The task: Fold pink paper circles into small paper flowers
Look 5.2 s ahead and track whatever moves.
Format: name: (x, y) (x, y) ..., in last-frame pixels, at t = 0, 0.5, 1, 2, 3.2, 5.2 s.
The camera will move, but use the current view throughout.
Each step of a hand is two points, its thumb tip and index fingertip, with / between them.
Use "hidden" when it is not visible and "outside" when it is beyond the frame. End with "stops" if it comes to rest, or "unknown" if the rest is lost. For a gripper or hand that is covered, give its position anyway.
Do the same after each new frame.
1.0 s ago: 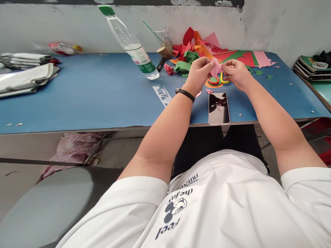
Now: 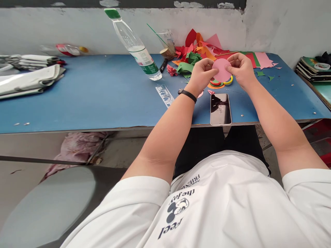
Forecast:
left hand: (222, 68)/(213, 69) (226, 67)/(217, 73) (224, 67)/(212, 69) (223, 71)/(217, 70) (226, 65)/(217, 64) (225, 73)/(219, 69)
right hand: (220, 67)/(228, 63) (217, 67)/(225, 62) (218, 64)/(224, 68) (214, 74)/(226, 69) (212, 68)/(227, 69) (220, 64)/(228, 60)

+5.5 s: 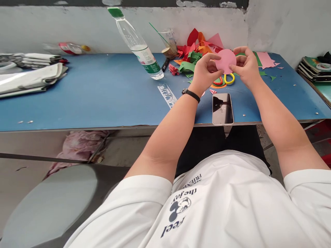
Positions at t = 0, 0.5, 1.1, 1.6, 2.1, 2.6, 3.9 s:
pink paper circle: (226, 61) (225, 60) (221, 61) (224, 66) (226, 69) (227, 70) (229, 66)
left hand: (226, 69)/(220, 62) (226, 68)/(218, 59) (227, 67)/(219, 57) (227, 64)/(216, 67) (229, 71)/(219, 72) (228, 71)/(221, 75) (230, 75)/(221, 72)
right hand: (223, 66)/(235, 53) (228, 63)/(234, 57) (216, 67)/(225, 65) (221, 66)/(232, 69) (221, 65)/(229, 63) (224, 60)/(227, 60) (225, 66)/(234, 68)

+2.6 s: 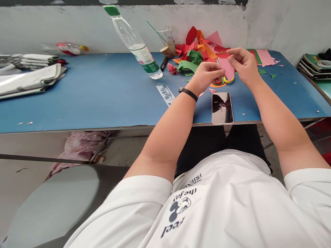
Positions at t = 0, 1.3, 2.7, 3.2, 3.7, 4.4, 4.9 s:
pink paper circle: (227, 68) (228, 65) (225, 59) (224, 60) (224, 62) (222, 62) (221, 59)
left hand: (228, 70)/(220, 74) (229, 73)/(220, 70) (228, 69)/(219, 61) (227, 74)/(220, 64) unknown
right hand: (223, 58)/(226, 58) (224, 64)/(233, 66) (222, 59)/(230, 53) (225, 63)/(230, 66) (224, 67)/(229, 60) (224, 64)/(230, 60) (217, 63)/(228, 65)

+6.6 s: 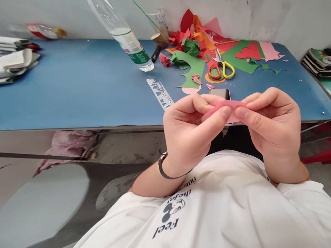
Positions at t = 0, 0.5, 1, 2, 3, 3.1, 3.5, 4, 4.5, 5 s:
pink paper circle: (227, 110) (227, 111) (227, 113) (231, 103) (231, 105) (231, 105) (229, 103) (227, 102) (223, 85) (221, 60)
left hand: (241, 113)/(211, 123) (258, 96)/(230, 104) (275, 82)/(223, 74) (235, 116)/(223, 96) (235, 94)/(230, 106) (230, 97)/(226, 111) (236, 102)/(220, 107) (274, 53)/(253, 61) (221, 73)/(212, 90) (227, 60)/(213, 65)
right hand: (222, 114)/(244, 113) (234, 112)/(251, 112) (230, 110)/(243, 116) (223, 105)/(234, 78) (214, 110)/(228, 83) (215, 111)/(226, 84) (221, 115)/(222, 81) (228, 113)/(229, 80) (220, 100)/(224, 99) (215, 77)/(223, 64)

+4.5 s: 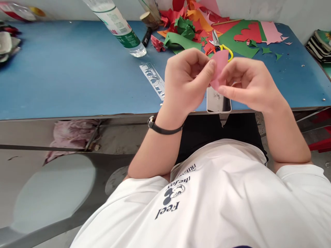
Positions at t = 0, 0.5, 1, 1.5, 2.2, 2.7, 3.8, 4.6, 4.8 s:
pink paper circle: (219, 68) (218, 42) (215, 49) (216, 43) (216, 44) (218, 48) (221, 51) (220, 49) (220, 47)
left hand: (216, 51)/(207, 73) (225, 42)/(209, 48) (221, 49)/(205, 48) (215, 45)/(206, 42) (218, 48)/(204, 42) (220, 48)/(214, 46) (226, 54)/(218, 49) (223, 52)/(209, 49) (225, 51)/(210, 50)
right hand: (216, 85)/(221, 83) (213, 63)/(221, 46) (212, 44)/(225, 40) (207, 62)/(225, 50) (224, 52)/(223, 54) (226, 56)/(227, 54) (215, 58)/(222, 48) (204, 51)/(223, 45) (206, 56)/(224, 44)

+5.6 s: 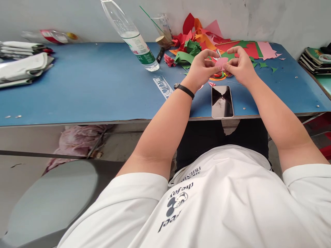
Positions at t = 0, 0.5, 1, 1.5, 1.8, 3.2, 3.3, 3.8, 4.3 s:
left hand: (227, 68)/(216, 62) (222, 66)/(218, 63) (222, 58)/(219, 63) (223, 66)/(218, 58) (225, 65)/(218, 63) (228, 69)/(219, 68) (229, 67)/(219, 66) (227, 69)/(219, 70) (224, 63)/(215, 59)
right hand: (214, 63)/(225, 57) (218, 71)/(225, 64) (221, 64)/(225, 66) (213, 65)/(227, 61) (219, 66)/(228, 61) (220, 61)/(229, 58) (219, 61)/(229, 56) (220, 64)/(230, 62) (214, 71)/(227, 62)

